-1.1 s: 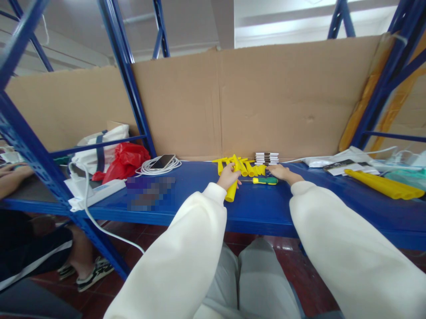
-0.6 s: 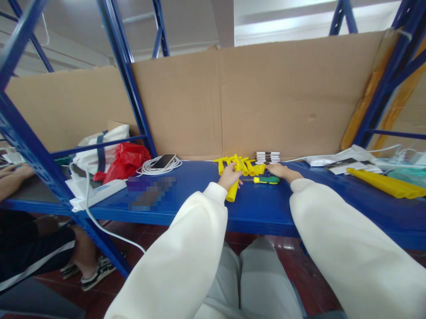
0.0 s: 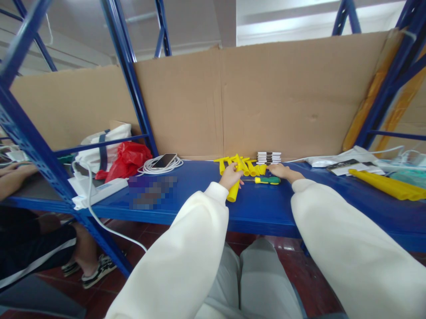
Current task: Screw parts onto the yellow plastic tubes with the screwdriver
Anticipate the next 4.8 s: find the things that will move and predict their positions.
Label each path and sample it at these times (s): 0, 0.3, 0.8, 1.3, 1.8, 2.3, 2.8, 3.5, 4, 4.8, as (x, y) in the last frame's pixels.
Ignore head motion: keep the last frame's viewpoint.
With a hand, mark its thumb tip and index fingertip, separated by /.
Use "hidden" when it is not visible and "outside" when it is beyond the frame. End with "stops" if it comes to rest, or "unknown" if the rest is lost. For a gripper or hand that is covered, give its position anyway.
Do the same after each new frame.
green and yellow screwdriver: (265, 181) (265, 181) (265, 181) (265, 181) (265, 176) (266, 166) stops
right hand: (267, 168)/(264, 169) (270, 171)/(267, 172) (271, 168)/(265, 172) (270, 166)/(268, 169) (269, 178)/(265, 174) (267, 170)/(264, 165) stops

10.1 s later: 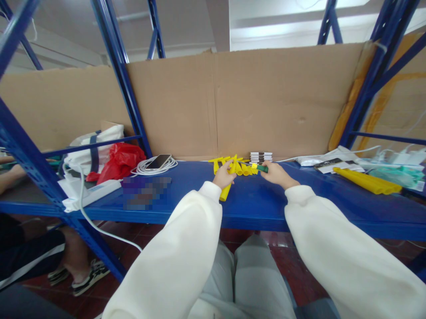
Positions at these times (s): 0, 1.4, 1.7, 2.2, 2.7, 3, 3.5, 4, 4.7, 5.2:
green and yellow screwdriver: (260, 167) (260, 168) (260, 169) (259, 170) (260, 169) (261, 169) (261, 170) (260, 172) (259, 176) (265, 179)
right hand: (261, 171)/(259, 168) (261, 173)/(260, 169) (261, 174)/(260, 169) (260, 175)/(259, 171) (260, 174)/(258, 171) (261, 174)/(260, 170) (261, 175)/(261, 171) (260, 177)/(260, 176) (255, 179)/(252, 176) (244, 175)/(243, 172)

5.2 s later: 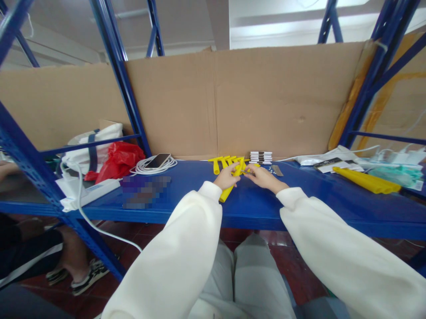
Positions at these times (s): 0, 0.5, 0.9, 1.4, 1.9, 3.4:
left hand: (240, 179)/(240, 162) (239, 178)/(240, 162) (235, 173)/(234, 158) (235, 174)/(236, 158) (235, 175)/(236, 158) (243, 171)/(242, 156)
right hand: (244, 174)/(243, 172) (242, 172)/(240, 173) (240, 176)/(238, 175) (238, 176)/(235, 175) (239, 176)/(238, 177) (274, 166)/(271, 167)

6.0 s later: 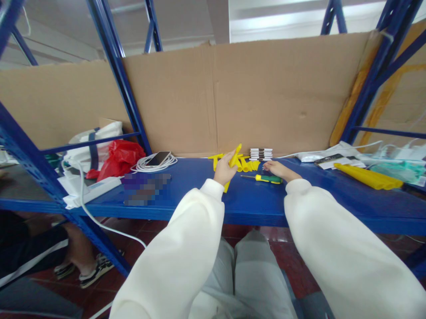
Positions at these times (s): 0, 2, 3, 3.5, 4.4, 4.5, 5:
yellow plastic tube handle with flat head: (232, 167) (244, 166) (248, 168) stops
left hand: (234, 166)/(239, 148) (239, 173)/(252, 161) (237, 177)/(252, 170) stops

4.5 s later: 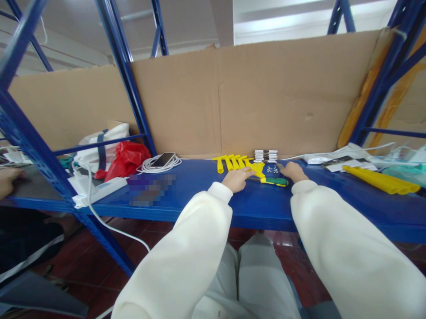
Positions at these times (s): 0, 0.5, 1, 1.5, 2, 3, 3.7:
small gray metal blade: (281, 168) (275, 163) (258, 162) (258, 163) (260, 164) hidden hidden
right hand: (277, 167)/(285, 168) (271, 162)/(273, 159) (259, 165)/(250, 160) (259, 165)/(250, 164) (260, 165)/(250, 163) (263, 166)/(261, 169) (263, 164)/(262, 168)

